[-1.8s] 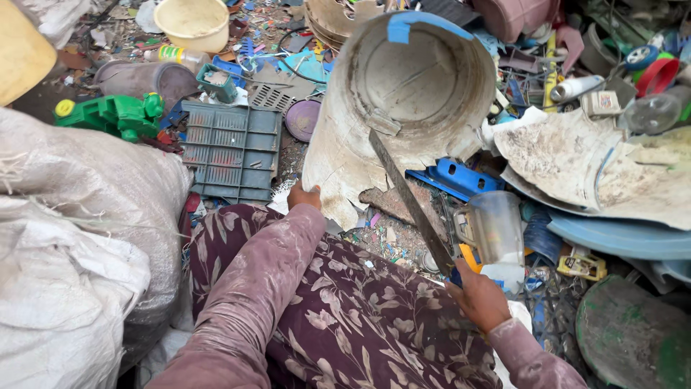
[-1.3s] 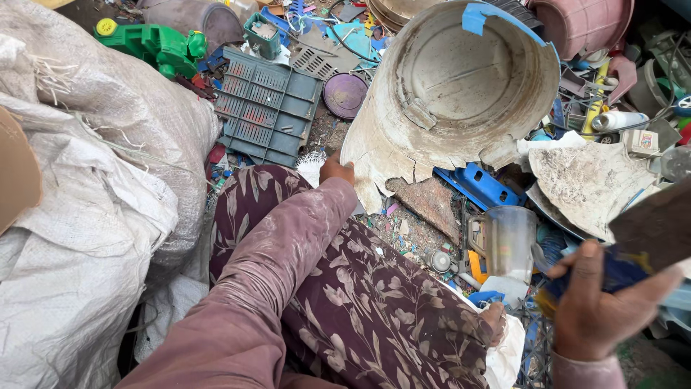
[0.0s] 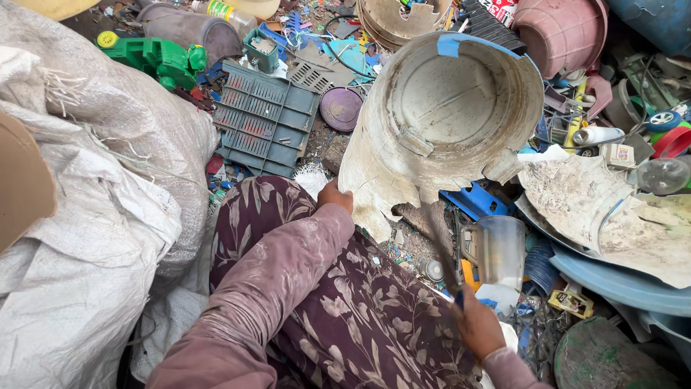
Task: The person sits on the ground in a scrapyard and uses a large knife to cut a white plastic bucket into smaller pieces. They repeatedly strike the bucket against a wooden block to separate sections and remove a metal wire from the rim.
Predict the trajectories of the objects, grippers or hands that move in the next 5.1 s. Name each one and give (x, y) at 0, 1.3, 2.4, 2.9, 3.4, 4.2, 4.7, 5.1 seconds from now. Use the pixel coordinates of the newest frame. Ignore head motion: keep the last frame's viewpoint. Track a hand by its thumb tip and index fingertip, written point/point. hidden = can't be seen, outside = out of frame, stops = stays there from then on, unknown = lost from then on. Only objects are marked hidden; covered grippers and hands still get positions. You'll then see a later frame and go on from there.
large knife with blue handle: (437, 240) (428, 212) (671, 213) (428, 207) (454, 241) (590, 122) (483, 187) outside
broken white plastic bucket: (448, 117) (447, 110) (449, 117) (443, 112) (470, 131) (458, 115) (469, 108) (476, 115)
left hand: (348, 194)/(345, 181) (347, 195)/(343, 184) (351, 197)/(346, 183) (347, 202)/(337, 195) (352, 196)/(346, 187) (351, 196)/(340, 190) stops
right hand: (447, 297)/(459, 285) (454, 284)/(463, 274) (635, 235)/(620, 242) (452, 276)/(456, 267) (470, 284)/(458, 284) (522, 178)/(537, 166) (508, 266)/(515, 256) (651, 229)/(657, 222)

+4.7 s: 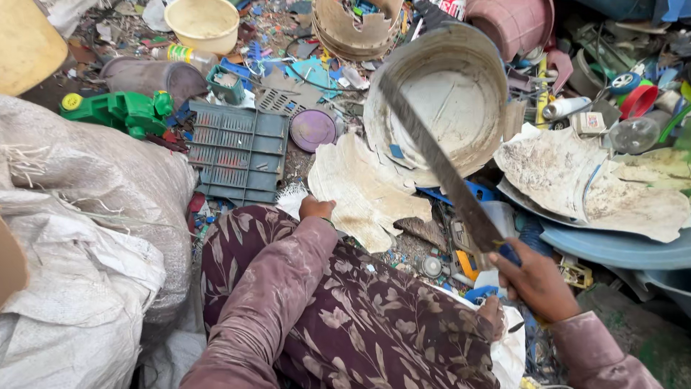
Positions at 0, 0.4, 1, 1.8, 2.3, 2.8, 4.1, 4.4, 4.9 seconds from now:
large knife with blue handle: (453, 182) (640, 152) (464, 223) (433, 237) (528, 199) (430, 308) (430, 280) (436, 277) (422, 255)
broken white plastic bucket: (437, 106) (444, 112) (453, 113) (429, 121) (441, 118) (441, 118) (441, 118) (441, 118) (439, 108)
jagged white plastic piece: (362, 192) (362, 190) (358, 189) (349, 191) (348, 190) (346, 185) (601, 152) (623, 203) (623, 203)
left hand: (333, 202)/(321, 202) (333, 202)/(322, 199) (330, 200)/(318, 198) (323, 197)/(317, 195) (321, 201)/(313, 198) (315, 195)/(305, 194) (618, 179)/(577, 149) (504, 220)/(497, 194) (442, 181)/(442, 152)
right hand: (488, 254)/(494, 243) (602, 200)/(608, 193) (494, 293)/(499, 292) (468, 315)/(479, 303) (528, 274)/(532, 275) (483, 323)/(487, 306) (453, 326)/(457, 313) stops

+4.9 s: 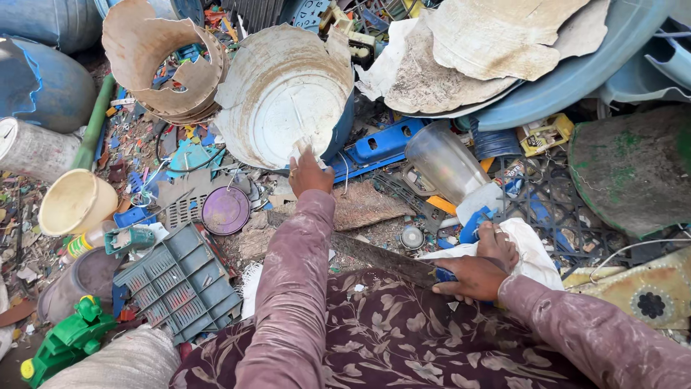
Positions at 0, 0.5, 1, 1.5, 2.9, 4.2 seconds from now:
large knife with blue handle: (365, 252) (365, 253) (364, 247) (365, 250) (324, 197) (305, 197)
broken white plastic bucket: (287, 99) (292, 105) (316, 126) (319, 131) (258, 167) (258, 167)
left hand: (333, 168)/(310, 146) (336, 153)/(333, 152) (311, 143)/(306, 132) (226, 214)/(230, 214) (264, 228)/(273, 233) (256, 228)/(270, 229)
right hand: (437, 290)/(435, 270) (433, 290)/(430, 269) (429, 284)/(427, 267) (452, 293)/(455, 268) (350, 249)/(357, 245) (345, 258)/(353, 248)

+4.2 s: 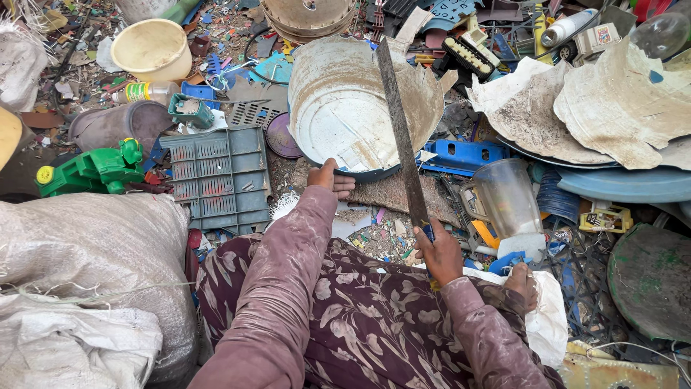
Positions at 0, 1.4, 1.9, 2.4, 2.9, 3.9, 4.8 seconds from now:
large knife with blue handle: (407, 160) (409, 176) (434, 143) (490, 119) (457, 121) (597, 91) (405, 183)
broken white plastic bucket: (362, 110) (372, 109) (362, 105) (379, 113) (381, 113) (369, 104) (366, 98)
left hand: (334, 161)/(340, 169) (337, 169)/(345, 174) (342, 168)/(351, 175) (339, 143)/(346, 120) (362, 172)/(361, 160) (356, 162)/(349, 153) (349, 158)/(339, 149)
right hand: (416, 229)/(420, 225) (409, 235)/(412, 234) (426, 218)/(428, 218) (458, 205)/(460, 203) (437, 210)/(437, 211) (508, 176)/(521, 169) (415, 251)/(425, 248)

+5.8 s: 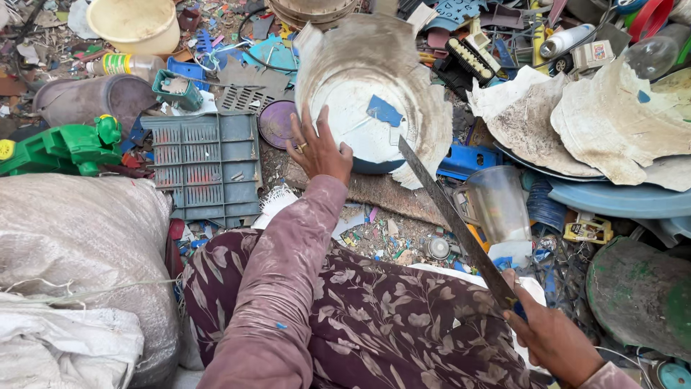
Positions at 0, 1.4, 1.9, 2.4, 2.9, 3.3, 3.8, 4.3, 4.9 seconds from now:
large knife with blue handle: (459, 227) (480, 210) (633, 215) (531, 170) (443, 197) (449, 227) (548, 255) (516, 220) (643, 148)
broken white plastic bucket: (370, 99) (387, 101) (393, 105) (391, 106) (393, 111) (396, 118) (418, 147) (397, 142) (392, 141)
left hand: (342, 149)/(323, 114) (331, 163)/(319, 143) (333, 163)/(322, 144) (331, 166)/(323, 148) (333, 169)/(329, 161) (333, 168)/(330, 162) (329, 165)/(327, 155) (337, 187)/(324, 170) (350, 191)/(323, 173)
right hand: (509, 322)/(513, 278) (515, 301)/(523, 303) (585, 253)/(580, 258) (540, 265)/(543, 271) (481, 287)/(493, 263) (501, 300)/(501, 275) (627, 317)/(630, 311) (565, 318)/(576, 315) (622, 261)/(612, 273)

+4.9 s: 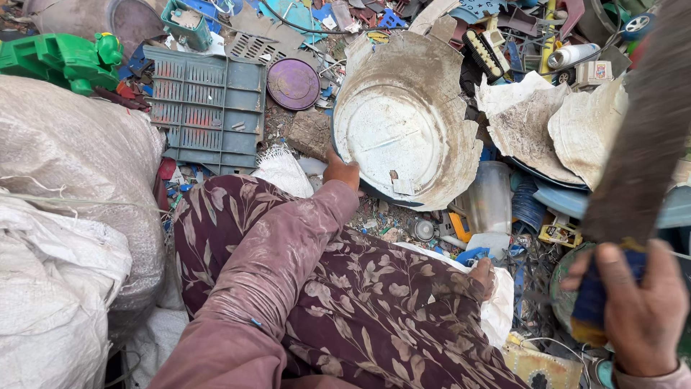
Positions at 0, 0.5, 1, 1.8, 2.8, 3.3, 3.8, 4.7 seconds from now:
large knife with blue handle: (642, 157) (449, 228) (449, 251) (476, 262) (566, 197) (466, 266) (652, 349) (632, 273)
broken white plastic bucket: (403, 124) (403, 132) (411, 132) (412, 137) (415, 138) (418, 133) stops
left hand: (355, 168)/(330, 146) (357, 171)/(331, 151) (361, 173)/(337, 147) (365, 177)/(338, 150) (367, 180)/(340, 155) (368, 184)/(342, 160) stops
right hand: (607, 256)/(595, 267) (489, 292)/(497, 285) (486, 300)/(475, 301) (510, 313)/(518, 313) (562, 283)/(565, 290) (498, 322)/(508, 314) (598, 285)/(602, 287) (658, 212)/(619, 243)

